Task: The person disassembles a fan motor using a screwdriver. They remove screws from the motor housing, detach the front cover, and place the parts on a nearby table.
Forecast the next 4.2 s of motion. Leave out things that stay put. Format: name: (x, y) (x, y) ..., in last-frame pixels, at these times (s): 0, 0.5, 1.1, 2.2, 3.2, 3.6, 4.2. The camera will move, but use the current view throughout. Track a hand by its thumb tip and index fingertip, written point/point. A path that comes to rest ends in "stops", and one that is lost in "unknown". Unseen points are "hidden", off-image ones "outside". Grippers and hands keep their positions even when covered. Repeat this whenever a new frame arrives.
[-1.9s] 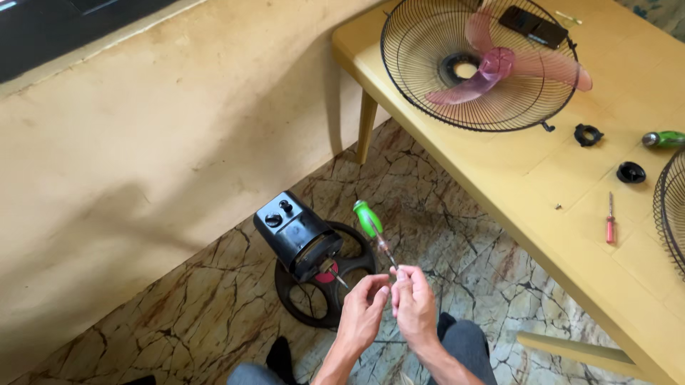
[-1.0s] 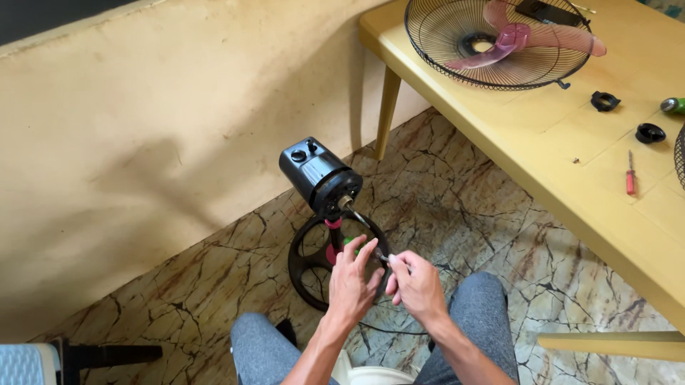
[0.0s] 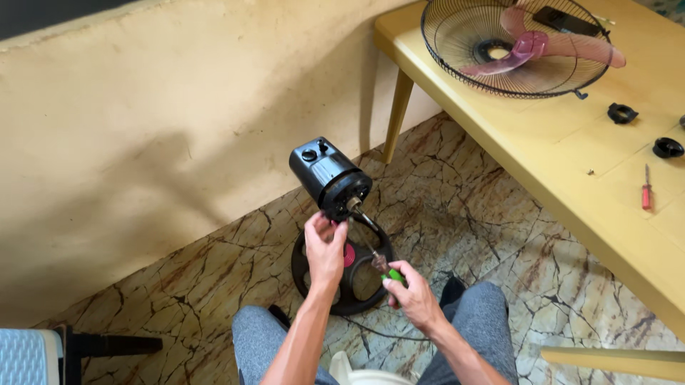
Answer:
green-handled screwdriver: (380, 263) (396, 259) (402, 289) (386, 300) stops
black fan motor on stand: (330, 178) (322, 181) (353, 209) stops
left hand: (343, 225)/(323, 214) (340, 215)/(325, 221) (359, 252)/(344, 253) (351, 247)/(340, 239) (350, 249)/(340, 243) (354, 249)/(342, 244) (350, 243)/(337, 234)
right hand: (386, 279)/(384, 272) (395, 271)/(392, 267) (398, 301)/(392, 293) (394, 310)/(380, 304) (394, 307)/(378, 304) (395, 306)/(377, 301) (402, 302)/(377, 302)

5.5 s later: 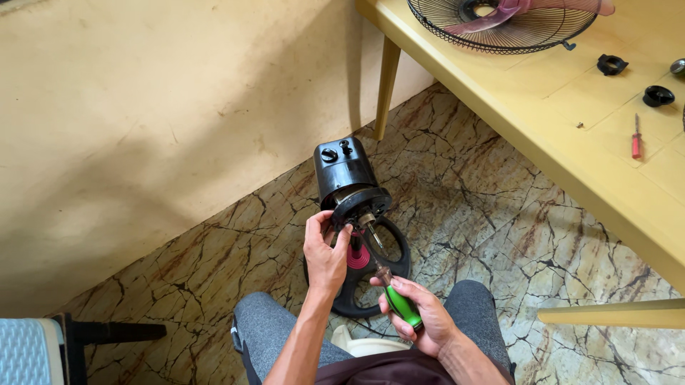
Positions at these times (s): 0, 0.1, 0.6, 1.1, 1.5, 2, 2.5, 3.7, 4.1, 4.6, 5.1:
left hand: (348, 225)/(335, 215) (348, 226)/(336, 216) (347, 226)/(335, 216) (347, 226)/(335, 217) (346, 226)/(333, 216) (348, 226)/(334, 216) (347, 225)/(334, 216) (341, 221)/(327, 201) (370, 221)/(346, 189) (356, 206)/(352, 188) (353, 209)/(345, 192)

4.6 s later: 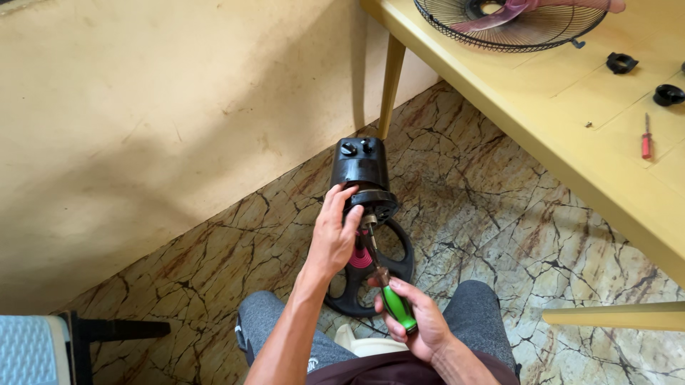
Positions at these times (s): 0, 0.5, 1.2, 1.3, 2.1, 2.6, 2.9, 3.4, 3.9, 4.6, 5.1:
green-handled screwdriver: (383, 277) (383, 279) (384, 278) (384, 277) (378, 274) (382, 277) (383, 275) (387, 273) (393, 267) stops
black fan motor on stand: (362, 180) (353, 179) (352, 180) (353, 180) (353, 178) (358, 181) (352, 178) (346, 177) stops
left hand: (358, 207)/(353, 189) (355, 210)/(346, 192) (356, 211)/(348, 192) (358, 213)/(349, 193) (355, 209)/(346, 192) (358, 213)/(350, 193) (355, 212)/(347, 193) (343, 219)/(338, 194) stops
right hand: (395, 281)/(373, 282) (396, 284)/(373, 283) (398, 280)/(372, 284) (398, 277)/(373, 282) (384, 273)/(373, 287) (397, 284)/(375, 282) (388, 282)/(377, 276) (406, 274)/(382, 287) (410, 270)/(400, 274) (400, 281)/(402, 273) (402, 270)/(397, 277)

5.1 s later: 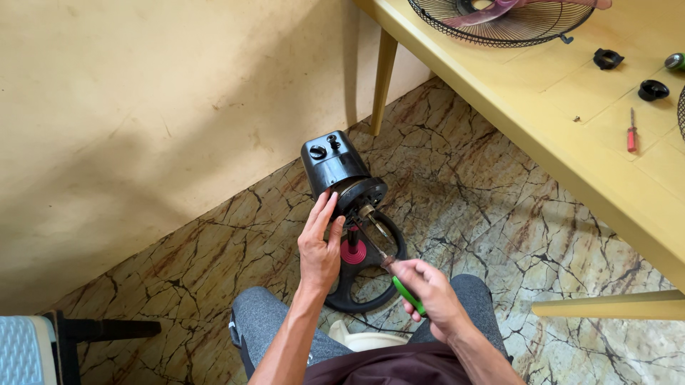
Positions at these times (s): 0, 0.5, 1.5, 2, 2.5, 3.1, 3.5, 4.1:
left hand: (342, 217)/(333, 193) (342, 218)/(333, 194) (352, 240)/(343, 237) (370, 244)/(376, 250) (368, 242)/(373, 243) (361, 243)/(366, 241) (364, 240)/(365, 243) (364, 238)/(365, 240)
right hand: (398, 265)/(393, 272) (390, 263)/(387, 269) (388, 265)/(389, 267) (405, 260)/(386, 272) (395, 265)/(381, 277) (403, 266)/(382, 281) (383, 286)/(379, 281) (382, 281)/(381, 275)

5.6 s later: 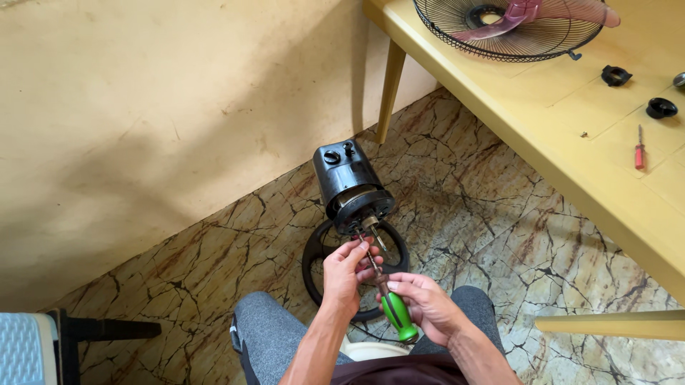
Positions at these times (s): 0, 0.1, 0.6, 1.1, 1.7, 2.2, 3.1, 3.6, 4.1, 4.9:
green-handled screwdriver: (382, 283) (386, 280) (380, 279) (382, 282) (382, 285) (380, 284) (385, 285) (403, 295) (467, 279) (546, 260)
small metal screw: hidden hidden hidden hidden hidden hidden hidden hidden (453, 271) (545, 249)
left hand: (364, 243)/(369, 239) (359, 240)/(364, 236) (352, 231)/(356, 232) (353, 228)/(356, 233) (355, 229)/(358, 233) (350, 230)/(356, 234) (351, 231)/(356, 234) (349, 244)/(358, 244) (440, 274)/(438, 270) (523, 250)/(526, 242)
right hand: (392, 282)/(381, 279) (390, 284)/(380, 279) (388, 281)/(382, 274) (388, 270)/(375, 274) (375, 273)/(369, 276) (372, 276)/(367, 271) (380, 279)/(375, 275) (405, 285)/(392, 286) (450, 278)/(443, 268) (527, 256)/(523, 252)

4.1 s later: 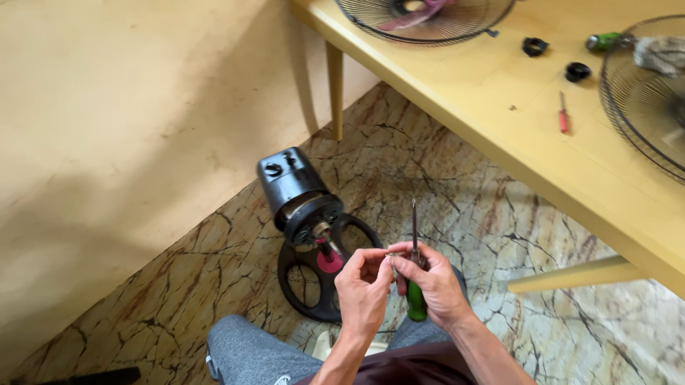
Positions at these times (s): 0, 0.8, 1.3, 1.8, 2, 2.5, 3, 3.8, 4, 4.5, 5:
green-handled screwdriver: (415, 260) (488, 228) (549, 188) (555, 145) (557, 145) (568, 152) (572, 160) (502, 211) (444, 244) (386, 261) (369, 269)
small metal screw: (392, 255) (475, 218) hidden hidden hidden (554, 137) stops
left hand: (389, 259)/(387, 256) (461, 222)/(464, 214) (497, 205)/(503, 168) (496, 193)/(508, 153) (493, 194)/(508, 152) (491, 195)/(506, 154) (489, 198)/(502, 157) (463, 224)/(459, 209) (422, 234)/(421, 222) (319, 244)/(322, 242) (314, 231)/(330, 235)
right hand: (398, 262)/(393, 253) (469, 228)/(467, 224) (529, 185)/(525, 189) (539, 147)/(539, 150) (540, 144)/(542, 148) (548, 149)/(548, 152) (553, 152)/(553, 157) (481, 208)/(480, 207) (431, 240)/(429, 239) (383, 265)/(374, 247) (372, 274)/(359, 268)

